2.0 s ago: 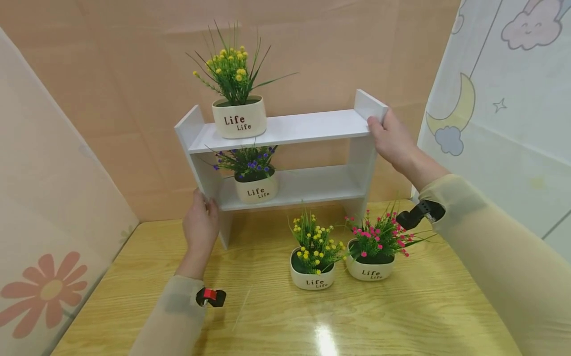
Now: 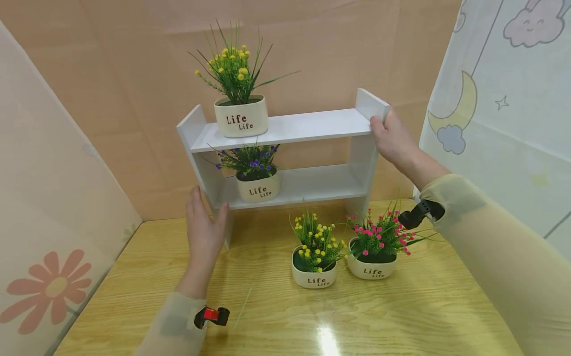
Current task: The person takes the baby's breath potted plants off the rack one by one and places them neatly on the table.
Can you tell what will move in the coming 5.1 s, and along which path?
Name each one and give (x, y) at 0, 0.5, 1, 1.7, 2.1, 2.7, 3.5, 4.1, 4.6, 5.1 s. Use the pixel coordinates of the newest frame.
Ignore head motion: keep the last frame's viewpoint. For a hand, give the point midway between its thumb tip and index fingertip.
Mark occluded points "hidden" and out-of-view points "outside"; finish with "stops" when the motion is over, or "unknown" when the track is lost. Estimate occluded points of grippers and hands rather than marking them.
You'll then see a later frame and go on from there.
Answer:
purple-flowered plant in cream pot: (256, 176) (256, 176) (256, 176) (256, 176) (256, 176) (256, 176) (256, 176) (255, 180) (255, 184) (251, 192)
left hand: (213, 196) (226, 200) (241, 197) (244, 183) (248, 177) (252, 174) (253, 174) (252, 178) (254, 186) (251, 196)

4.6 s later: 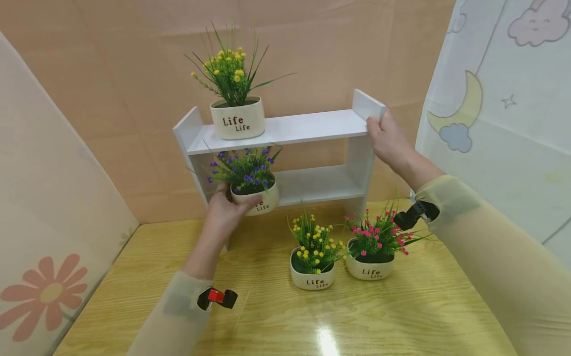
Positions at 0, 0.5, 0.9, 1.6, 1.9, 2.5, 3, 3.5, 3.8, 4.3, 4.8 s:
purple-flowered plant in cream pot: (252, 186) (248, 194) (246, 206) (247, 228) (248, 237) (252, 250) (258, 260) (259, 264) stops
left hand: (251, 188) (248, 197) (248, 212) (245, 231) (248, 240) (254, 253) (261, 263) (264, 271) (266, 274) (264, 268) (248, 270)

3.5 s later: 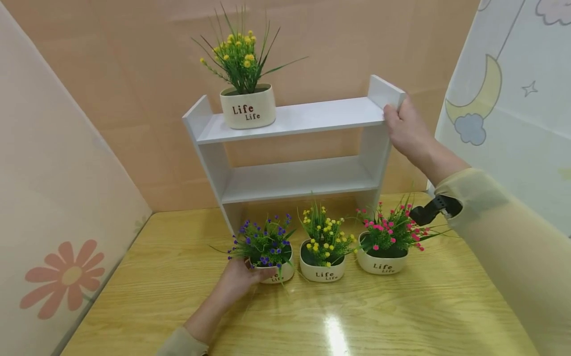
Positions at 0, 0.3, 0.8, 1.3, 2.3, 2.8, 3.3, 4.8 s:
left hand: (273, 263) (275, 265) (273, 259) (257, 261) (218, 217) (217, 180) (214, 147) (230, 89)

